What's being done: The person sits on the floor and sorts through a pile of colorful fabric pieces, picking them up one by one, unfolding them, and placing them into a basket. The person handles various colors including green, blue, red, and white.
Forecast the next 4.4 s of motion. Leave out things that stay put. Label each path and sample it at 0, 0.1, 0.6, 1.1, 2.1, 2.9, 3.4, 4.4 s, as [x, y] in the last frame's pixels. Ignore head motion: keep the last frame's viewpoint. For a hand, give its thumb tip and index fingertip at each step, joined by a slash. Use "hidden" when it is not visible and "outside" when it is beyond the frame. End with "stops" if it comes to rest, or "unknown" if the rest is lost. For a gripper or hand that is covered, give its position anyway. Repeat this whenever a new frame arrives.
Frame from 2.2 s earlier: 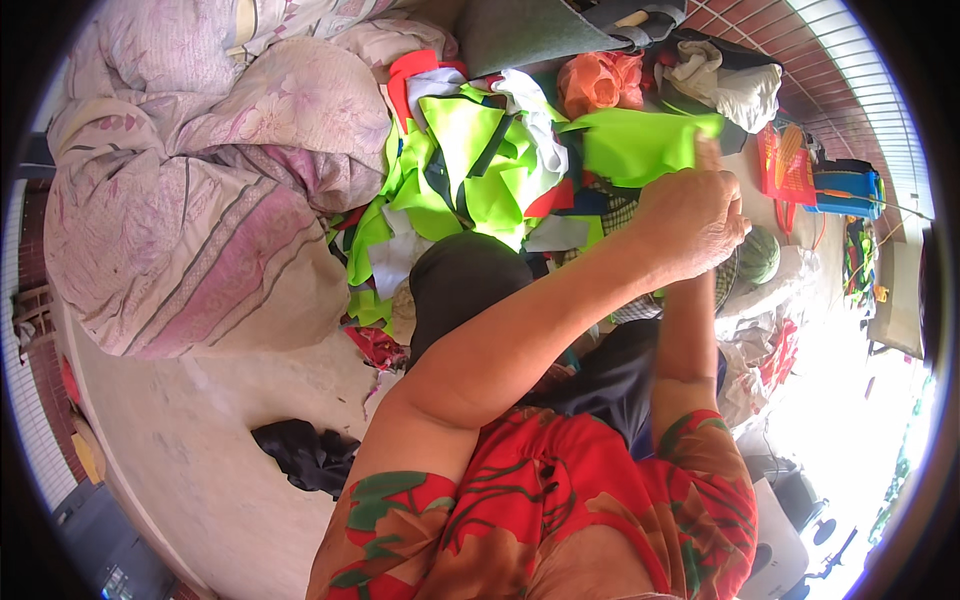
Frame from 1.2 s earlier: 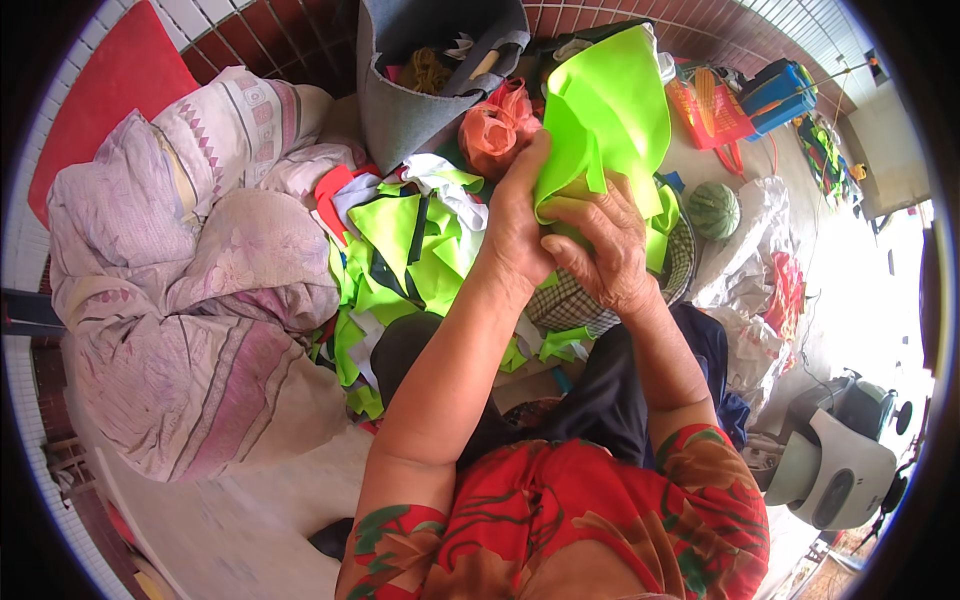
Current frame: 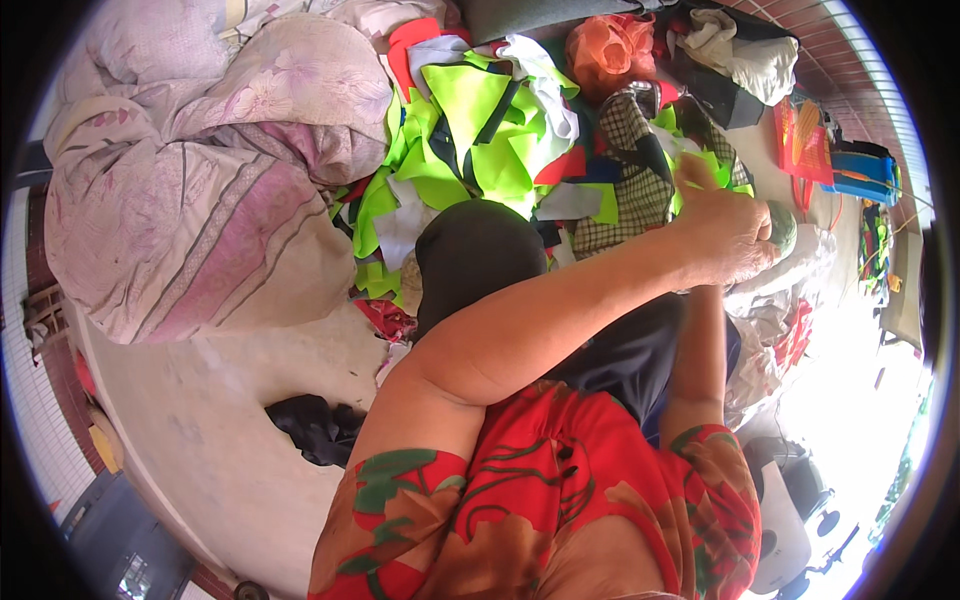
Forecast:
neon green fabric piece: [507, 162] [507, 162] [535, 154] [586, 166] [555, 207] [637, 244] [728, 245] [715, 145]
red fabric scrap: [561, 167] [561, 167] hidden hidden hidden hidden [587, 210] [569, 220]
left hand: [770, 256]/[750, 240] [772, 259]/[754, 243] [768, 259]/[755, 237] [767, 252]/[754, 233] [756, 269]/[743, 255] [760, 154]/[749, 149] [714, 198]/[688, 165] [663, 27]/[648, 36]
right hand: [672, 173]/[678, 154] [589, 172]/[600, 151] [566, 154]/[566, 147] [599, 143]/[598, 134] [540, 185]/[561, 159] [653, 180]/[637, 162] [694, 213]/[661, 177] [668, 173]/[672, 169]

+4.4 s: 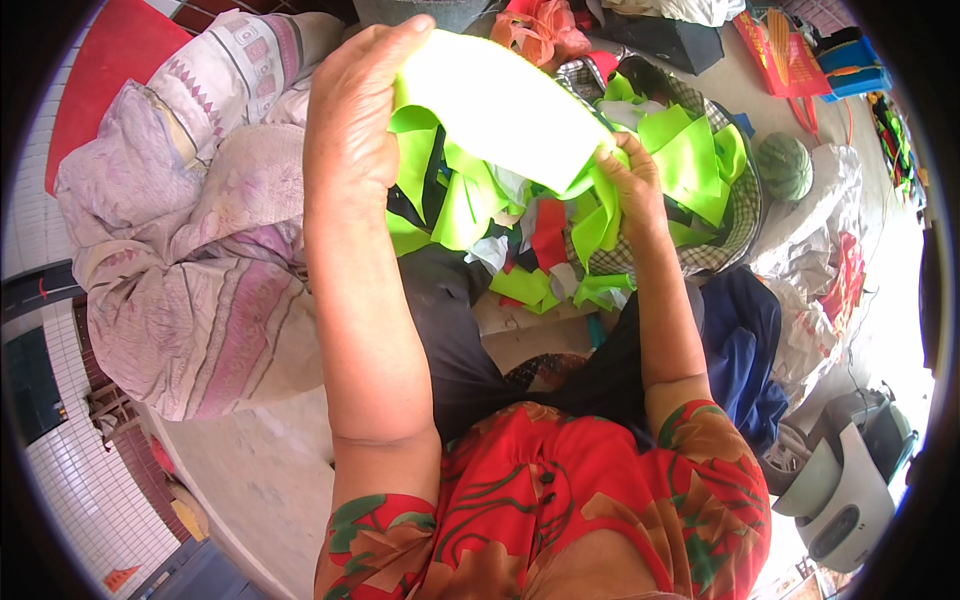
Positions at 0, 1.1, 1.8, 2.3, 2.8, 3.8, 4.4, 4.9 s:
neon green fabric piece: [507, 112] [632, 148] [577, 146] stops
bunch of neon green fabric scraps: hidden [433, 206] [493, 196] [534, 125] [413, 160] stops
small neon green fabric scrap: hidden hidden hidden hidden hidden [499, 148] [534, 126] [511, 138]
white fabric piece: [462, 111] [462, 111] [462, 111] [497, 68] [507, 134] stops
left hand: [425, 24]/[422, 42] [714, 262]/[708, 250] [699, 238]/[686, 235] [708, 226]/[702, 220] [711, 234]/[703, 224] [706, 225]/[699, 216] [707, 219]/[700, 213] [704, 227]/[698, 218]
right hand: [599, 150]/[605, 143] [631, 167]/[635, 135] [514, 174]/[504, 145] [576, 112]/[566, 103] [458, 232]/[451, 222] [516, 115]/[511, 106] [570, 114]/[550, 96] [522, 105]/[517, 93]

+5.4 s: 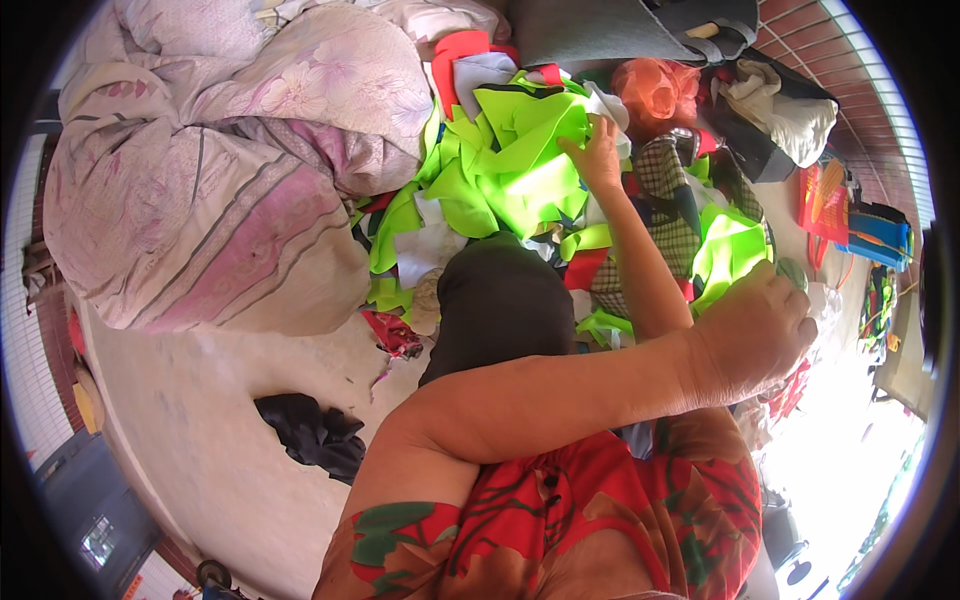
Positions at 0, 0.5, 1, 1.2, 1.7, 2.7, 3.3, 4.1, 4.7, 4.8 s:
bunch of neon green fabric scraps: [537, 150] [543, 146] [770, 244] [745, 244] [727, 259] [727, 259] [727, 259] [727, 259] hidden hidden
bunch of green and black fabric pieces: [522, 132] [522, 132] [522, 132] [522, 132] [522, 132] [482, 109] [531, 128] [553, 96] [761, 316] [732, 306]
left hand: [784, 344]/[785, 338] [782, 339]/[783, 326] [794, 241]/[789, 231] [800, 172]/[789, 157] [701, 49]/[681, 34] [440, 104]/[439, 98] [518, 127]/[502, 111] [564, 115]/[568, 97] [777, 369]/[799, 333] [761, 371]/[782, 339]
right hand: [564, 137]/[586, 120] [571, 155]/[574, 138] [798, 232]/[795, 218] [773, 281]/[786, 269] [656, 393]/[678, 375] [665, 399]/[684, 383] [667, 403]/[686, 386] [666, 400]/[685, 385] [743, 387]/[725, 334] [758, 372]/[742, 320]

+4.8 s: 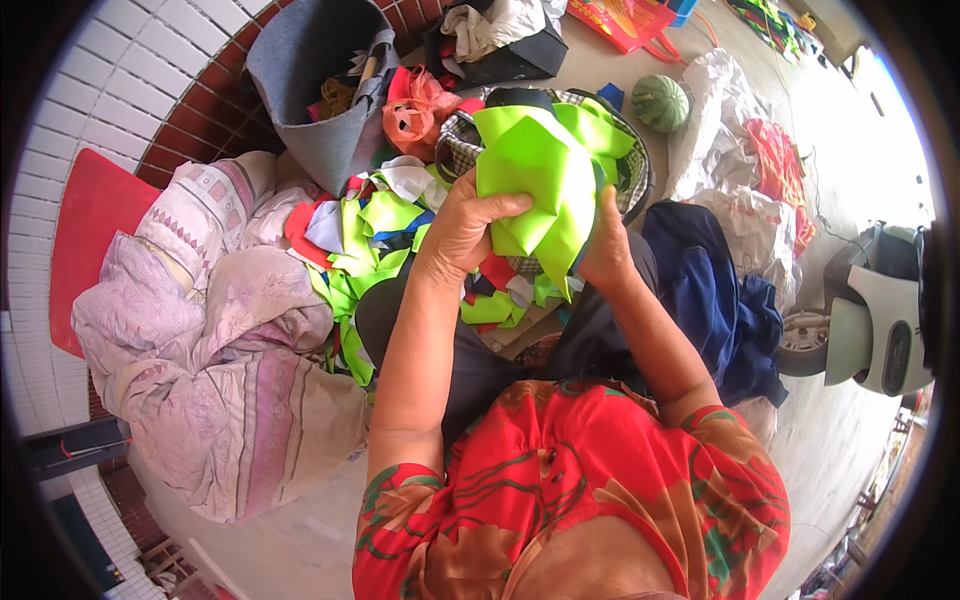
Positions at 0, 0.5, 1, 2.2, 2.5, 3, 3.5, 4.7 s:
bunch of green and black fabric pieces: [540, 180] [560, 175] [556, 174] [543, 176] [543, 184] [536, 174] [553, 132] [438, 166]
left hand: [524, 197]/[526, 160] [524, 172]/[524, 151] [512, 164]/[514, 152] [557, 200]/[525, 156] [528, 178]/[516, 153] [536, 179]/[538, 154] [517, 179]/[502, 158] [504, 149]/[499, 151]
right hand: [600, 188]/[553, 178] [604, 194]/[591, 175] [625, 181]/[588, 164] [559, 178]/[531, 173] [574, 170]/[537, 163] [552, 190]/[553, 154] [586, 121]/[589, 91] [427, 216]/[420, 215]

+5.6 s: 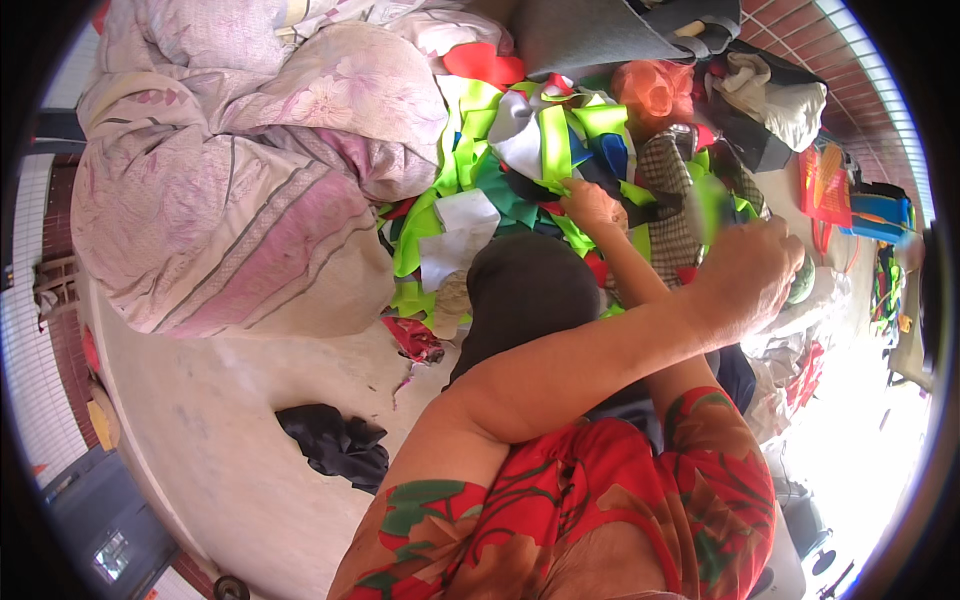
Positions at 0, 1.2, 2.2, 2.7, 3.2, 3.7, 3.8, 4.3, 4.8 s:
bunch of neon green fabric panels: [558, 157] [856, 401] [856, 423] [864, 446] [860, 444] [856, 424] [855, 420] [845, 399] [832, 432]
left hand: [789, 273]/[786, 268] [795, 271]/[790, 241] [779, 240]/[777, 213] [771, 329]/[784, 286] [770, 315]/[778, 297] [788, 269]/[785, 266] [782, 258]/[781, 254] [784, 242]/[784, 240] [787, 339]/[786, 266]
right hand: [563, 200]/[566, 176] [809, 297]/[794, 258] [792, 318]/[788, 287] [794, 323]/[783, 291] [773, 305]/[779, 283] [790, 329]/[786, 303] [792, 333]/[789, 304] [782, 322]/[784, 306] [786, 308]/[779, 276]

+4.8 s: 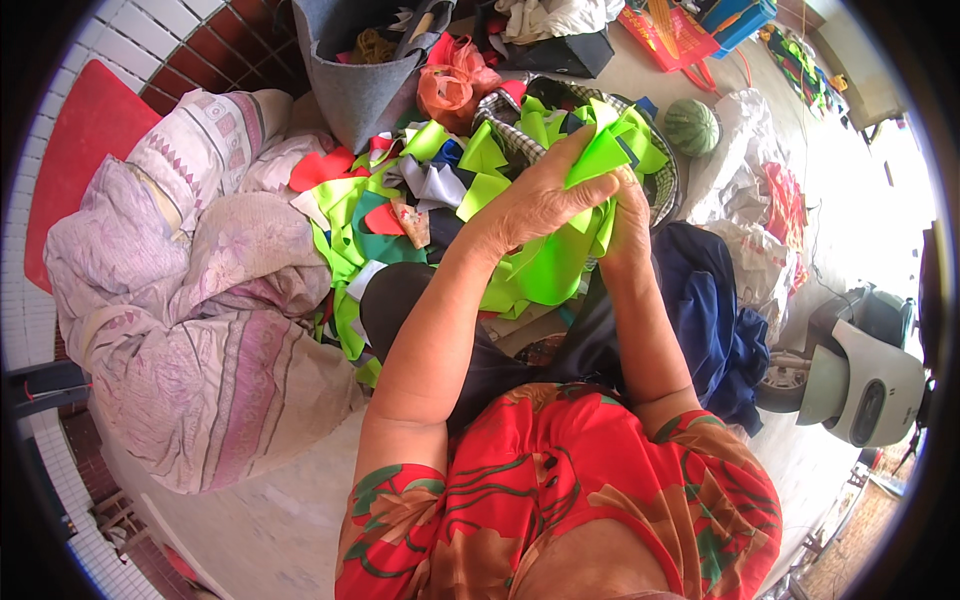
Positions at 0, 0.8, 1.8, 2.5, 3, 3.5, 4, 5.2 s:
bunch of neon green fabric panels: [573, 217] [574, 189] [565, 236] [630, 132] [579, 146] stops
green and navy fabric pieces: [483, 187] [483, 187] [483, 187] [483, 187] [483, 187] [483, 187] [455, 188] [583, 160]
left hand: [615, 184]/[591, 129] [569, 142]/[572, 123] [572, 192]/[590, 143] [440, 92]/[433, 85] [396, 102]/[394, 95] [501, 100]/[501, 98] [574, 144]/[566, 145] [528, 166]/[537, 119]
right hand: [618, 160]/[599, 142] [627, 172]/[601, 140] [589, 156]/[586, 145] [663, 103]/[675, 90] [517, 202]/[519, 183] [497, 205]/[503, 195] [494, 175]/[487, 171] [603, 161]/[564, 146]

